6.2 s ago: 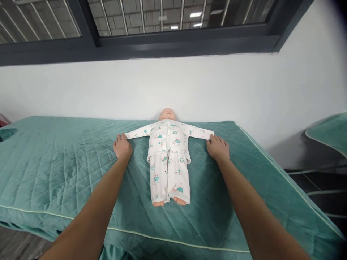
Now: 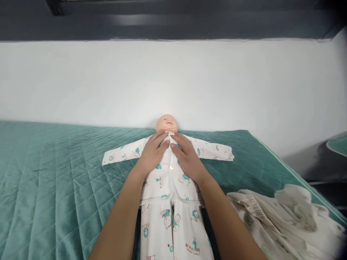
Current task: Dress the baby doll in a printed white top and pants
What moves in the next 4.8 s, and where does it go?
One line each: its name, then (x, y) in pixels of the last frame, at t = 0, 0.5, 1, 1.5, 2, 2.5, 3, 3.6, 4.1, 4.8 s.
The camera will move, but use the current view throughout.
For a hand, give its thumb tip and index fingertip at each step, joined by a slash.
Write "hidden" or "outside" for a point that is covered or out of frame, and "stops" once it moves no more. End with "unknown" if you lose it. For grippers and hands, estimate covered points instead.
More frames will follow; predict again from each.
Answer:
left hand: (168, 140)/(172, 133) (167, 140)/(172, 133) (167, 141)/(174, 136) (169, 141)/(173, 137) (169, 145)/(171, 148) (172, 149)/(174, 146) (172, 151)/(173, 149) (172, 149)/(173, 147) (171, 149)/(172, 148) (173, 150)/(178, 147)
right hand: (172, 144)/(169, 135) (171, 144)/(167, 138) (171, 144)/(170, 135) (175, 145)/(175, 137) (180, 158)/(176, 150) (178, 156)/(173, 149) (178, 157)/(170, 150) (177, 156)/(170, 149) (175, 158)/(171, 151) (180, 153)/(181, 149)

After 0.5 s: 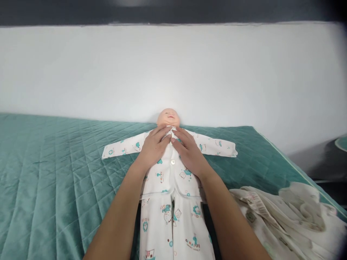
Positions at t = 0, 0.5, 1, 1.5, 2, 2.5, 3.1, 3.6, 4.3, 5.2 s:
left hand: (169, 135)/(174, 127) (168, 135)/(176, 130) (170, 135)/(174, 131) (171, 140)/(172, 142) (174, 143)/(176, 141) (174, 145)/(175, 143) (173, 144)/(175, 141) (173, 144)/(173, 143) (175, 144)/(180, 142) (172, 162)/(172, 164)
right hand: (172, 139)/(169, 132) (173, 138)/(171, 129) (177, 140)/(177, 131) (181, 153)/(178, 145) (180, 151)/(174, 143) (179, 151)/(172, 144) (179, 151)/(172, 143) (177, 153)/(173, 145) (182, 147)/(183, 144) (177, 165)/(178, 161)

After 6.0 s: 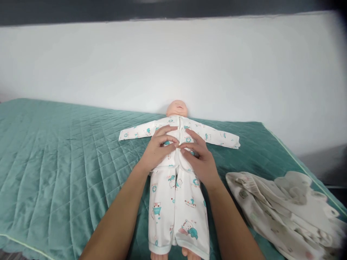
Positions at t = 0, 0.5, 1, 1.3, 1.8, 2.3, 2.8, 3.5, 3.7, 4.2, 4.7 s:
white printed baby top: (178, 142) (179, 141) (178, 140) (175, 140) (178, 140) (177, 141) (176, 140) (178, 139) (178, 139) (176, 138) (161, 139)
left hand: (177, 143)/(180, 145) (181, 147)/(183, 141) (179, 142)/(176, 143) (165, 133)/(164, 135) (160, 132)/(158, 134) (143, 131)/(143, 133) (153, 132)/(160, 124) (146, 126)/(150, 123) (145, 127)/(149, 124) (146, 126)/(150, 122) (149, 128)/(152, 124)
right hand: (183, 149)/(180, 147) (185, 147)/(188, 149) unknown

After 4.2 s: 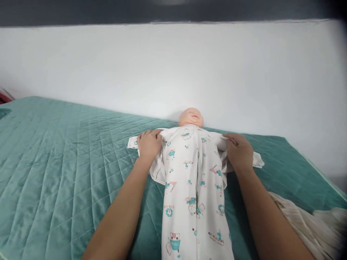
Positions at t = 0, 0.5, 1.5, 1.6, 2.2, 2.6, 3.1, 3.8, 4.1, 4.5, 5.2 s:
white printed baby top: (191, 152) (174, 152) (167, 162) (166, 162) (168, 162) (167, 168) stops
baby doll: (193, 159) (192, 157) (205, 163) (206, 163) (210, 163) (205, 166) (200, 165) stops
left hand: (157, 135)/(161, 131) (160, 138)/(162, 132) (155, 137)/(161, 129) (155, 137)/(161, 130) (151, 141)/(157, 134) (159, 138)/(160, 130) (165, 141)/(165, 131) stops
right hand: (229, 140)/(222, 136) (164, 135)/(161, 132) (175, 136)/(172, 132) (175, 136)/(173, 132) (182, 130)/(180, 127) (172, 135)/(169, 128) (202, 164)/(204, 155) (235, 185)/(232, 171) (238, 187)/(232, 171) (245, 186)/(236, 172) (250, 187)/(237, 173)

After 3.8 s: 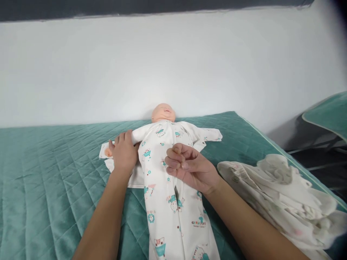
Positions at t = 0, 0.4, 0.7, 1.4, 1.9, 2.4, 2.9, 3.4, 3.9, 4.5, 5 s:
white printed baby top: (137, 170) (137, 170) (137, 170) (137, 170) (137, 170) (137, 170) (137, 170) (137, 170) (137, 170) (190, 150) (190, 151)
baby doll: (170, 155) (170, 155) (170, 155) (170, 155) (170, 155) (170, 155) (170, 155) (170, 155) (170, 155) (165, 152) (159, 152)
left hand: (136, 141)/(131, 132) (137, 141)/(131, 131) (136, 141)/(131, 131) (137, 140)/(131, 132) (137, 141)/(132, 132) (136, 141)/(132, 132) (137, 141)/(132, 132) (136, 141)/(132, 132) (150, 132)/(152, 127) (189, 133)/(187, 129) (185, 133)/(185, 130)
right hand: (182, 165)/(179, 152) (184, 166)/(180, 153) (189, 163)/(183, 153) (192, 162)/(183, 154) (192, 159)/(184, 153) (192, 162)/(184, 152) (193, 157)/(185, 153) (192, 160)/(186, 151) (205, 128)/(206, 124) (194, 135)/(193, 127) (200, 136)/(194, 125)

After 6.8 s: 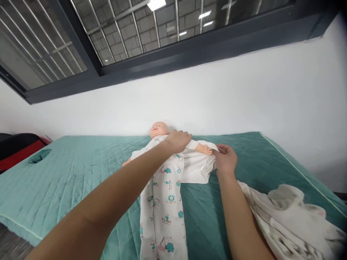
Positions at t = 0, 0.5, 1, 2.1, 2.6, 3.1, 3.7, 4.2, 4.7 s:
white printed baby pants: (163, 202) (163, 202) (161, 177) (160, 182) (160, 190) (159, 207) (160, 208) (162, 214) (160, 219)
baby doll: (161, 162) (170, 165) stops
left hand: (183, 143)/(187, 140) (187, 152)/(188, 145) (159, 145)/(160, 142) (162, 147)/(161, 149) (167, 153)/(167, 157) (156, 169)/(154, 165) (162, 166)/(157, 163) (149, 182)/(147, 182) (150, 181)/(149, 180)
right hand: (213, 149)/(217, 146) (212, 147)/(214, 139) (171, 157)/(174, 144) (165, 162)/(175, 145) (167, 161)/(172, 148) (167, 163)/(173, 161) (169, 164)/(173, 163) (174, 171)/(181, 169) (179, 184)/(180, 178)

